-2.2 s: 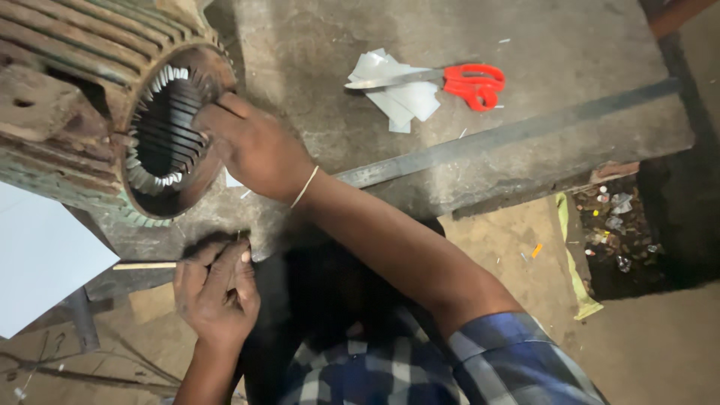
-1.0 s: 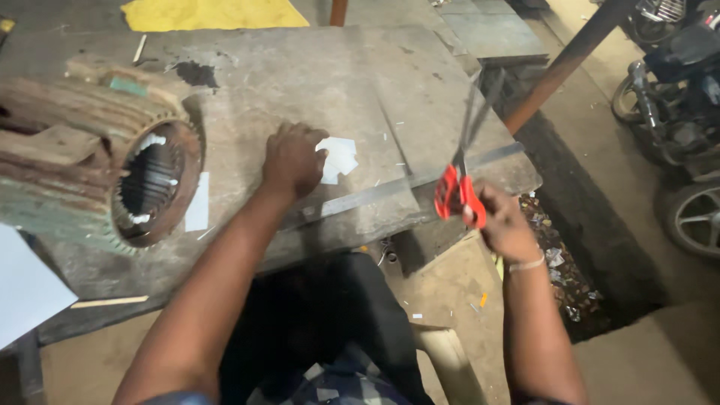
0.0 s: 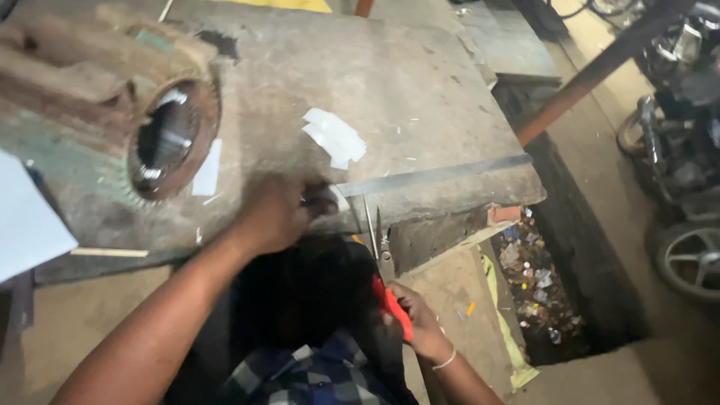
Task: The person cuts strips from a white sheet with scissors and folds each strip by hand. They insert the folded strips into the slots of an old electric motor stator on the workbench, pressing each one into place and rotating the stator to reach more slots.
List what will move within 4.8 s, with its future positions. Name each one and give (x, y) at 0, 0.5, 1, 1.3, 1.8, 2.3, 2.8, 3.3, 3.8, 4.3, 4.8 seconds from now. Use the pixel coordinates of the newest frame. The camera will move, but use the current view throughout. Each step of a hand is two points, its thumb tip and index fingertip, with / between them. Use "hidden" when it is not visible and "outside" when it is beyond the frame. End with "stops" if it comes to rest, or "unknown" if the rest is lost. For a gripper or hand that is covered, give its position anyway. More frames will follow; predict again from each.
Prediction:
red-handled scissors: (380, 276) (368, 297) (368, 299) (371, 304) (383, 290) (368, 135) (362, 138) stops
white insulation strip: (336, 199) (338, 246) (340, 251) (344, 265) (338, 270) (279, 291) (277, 312) (311, 331) (315, 329) (315, 330) (315, 321)
left hand: (331, 203)/(327, 188) (351, 249)/(340, 246) (350, 254)/(340, 252) (353, 269)/(358, 260) (343, 270)/(339, 266) (292, 294)/(295, 264) (275, 283)/(282, 273) (305, 299)/(303, 288) (310, 302)/(309, 291) (310, 303)/(310, 294) (308, 301)/(309, 299)
right hand: (385, 316)/(382, 304) (368, 338)/(370, 327) (366, 337)/(370, 329) (369, 340)/(373, 332) (384, 324)/(382, 309) (391, 144)/(388, 131) (344, 245)/(346, 246) (316, 298)/(317, 291) (326, 297)/(322, 288) stops

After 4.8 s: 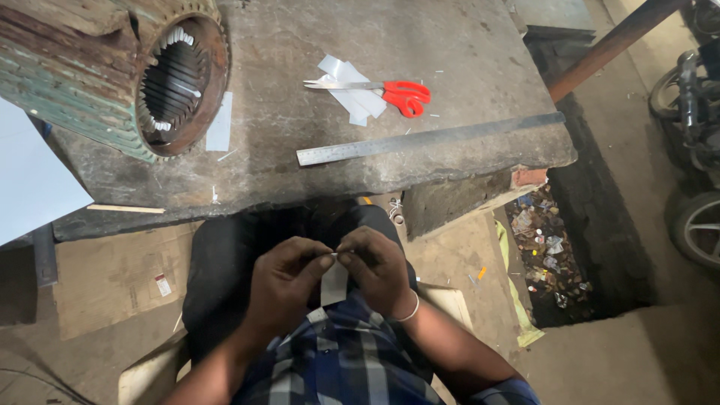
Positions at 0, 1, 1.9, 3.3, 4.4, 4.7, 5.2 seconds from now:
white insulation strip: (334, 281) (312, 288) (324, 300) (333, 290) (320, 290) (339, 277) (329, 271)
left hand: (327, 261)/(327, 259) (299, 281)/(300, 277) (312, 268)/(314, 257) (325, 266)/(324, 261) (317, 261)/(322, 263) (329, 283)/(330, 283) (320, 285)/(321, 284)
right hand: (343, 255)/(343, 251) (326, 278)/(323, 274) (330, 271)/(330, 260) (340, 259)/(339, 258) (337, 262)/(330, 264) (343, 270)/(341, 275) (332, 269)/(331, 268)

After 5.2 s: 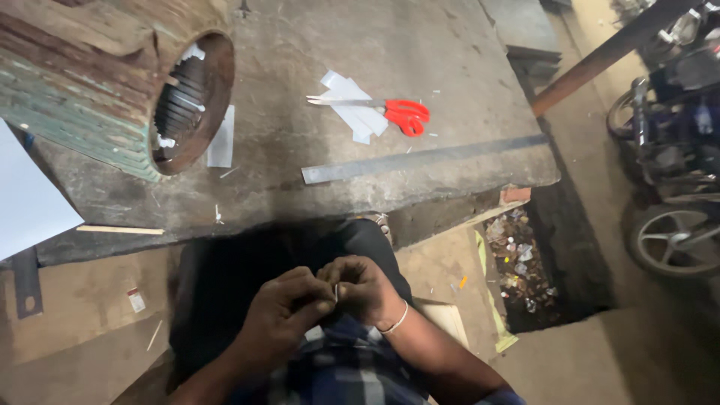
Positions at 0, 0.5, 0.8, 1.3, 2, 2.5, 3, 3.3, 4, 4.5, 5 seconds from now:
steel ruler: (425, 158) (425, 158) (426, 156) (468, 147) (471, 159) (464, 160) (455, 161) (460, 158) (480, 159) (476, 163) (467, 167)
white insulation strip: (335, 294) (254, 341) (276, 295) (303, 238) (328, 185) stops
left hand: (326, 309)/(327, 307) (268, 311)/(267, 304) (275, 357)/(279, 347) (294, 342)/(302, 329) (360, 227)/(359, 193) (348, 219)/(359, 189) (351, 216)/(346, 182) (355, 224)/(355, 201) (357, 232)/(358, 198) (364, 234)/(363, 187) (357, 230)/(363, 185)
right hand: (339, 291)/(336, 289) (332, 187)/(329, 170) (330, 184)/(327, 159) (379, 161)/(381, 154) (372, 180)/(371, 168) (365, 178)/(358, 165) (367, 188)/(360, 177) (379, 192)/(375, 182) (382, 176)/(381, 164) (377, 177)/(375, 165) (373, 190)/(365, 174)

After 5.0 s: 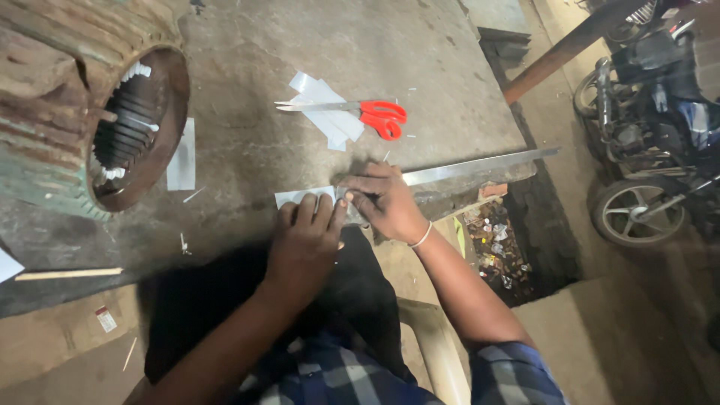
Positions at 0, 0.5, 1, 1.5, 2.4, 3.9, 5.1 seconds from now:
steel ruler: (447, 172) (447, 166) (441, 172) (412, 172) stops
white insulation strip: (307, 198) (310, 199) (307, 196) (278, 254) (241, 276) (163, 151) (138, 150)
left hand: (338, 243)/(341, 197) (331, 237)/(339, 201) (331, 231)/(321, 197) (281, 274)/(279, 269) (215, 292)/(209, 263) (134, 260)/(124, 246) (129, 266)/(122, 255)
right hand: (352, 200)/(342, 184) (345, 185)/(340, 172) (356, 212)/(344, 196) (307, 248)/(298, 241) (230, 300)/(227, 258) (173, 174)/(180, 164) (144, 163)/(137, 143)

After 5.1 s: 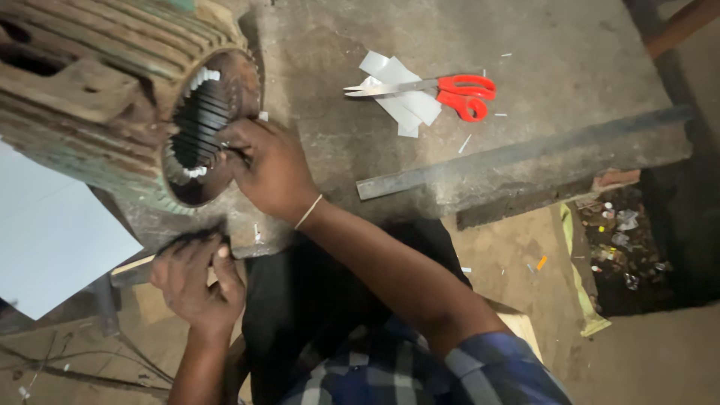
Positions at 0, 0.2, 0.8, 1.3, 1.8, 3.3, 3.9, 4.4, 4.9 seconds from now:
left hand: (221, 246)/(216, 237) (216, 248)/(215, 240) (61, 328)/(45, 321) (68, 286)/(84, 278) (20, 189)/outside outside outside outside outside
right hand: (229, 156)/(223, 138) (234, 151)/(225, 134) (254, 121)/(257, 111) (332, 244)/(328, 235) (356, 241)/(354, 228) (349, 254)/(343, 235) (351, 263)/(341, 248) (350, 263)/(348, 250) (348, 258)/(352, 247)

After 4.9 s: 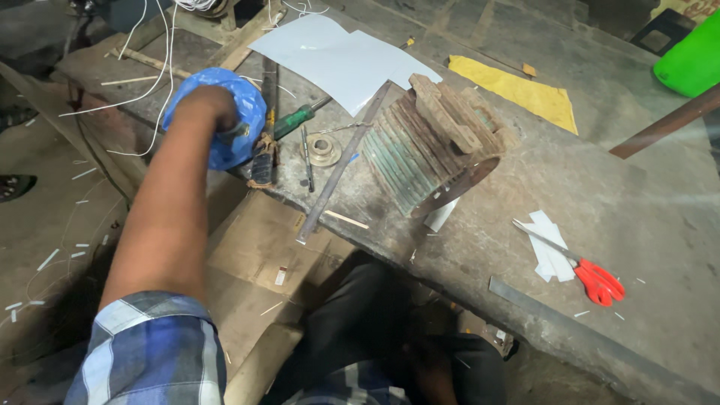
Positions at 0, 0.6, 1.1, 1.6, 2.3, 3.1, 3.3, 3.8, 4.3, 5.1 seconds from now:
left hand: (224, 128)/(227, 120) (227, 97)/(214, 100) (213, 112)/(205, 96) unknown
right hand: (402, 345)/(408, 340) (402, 348)/(403, 334) (405, 346)/(407, 334) (392, 349)/(377, 349) outside outside outside outside outside outside

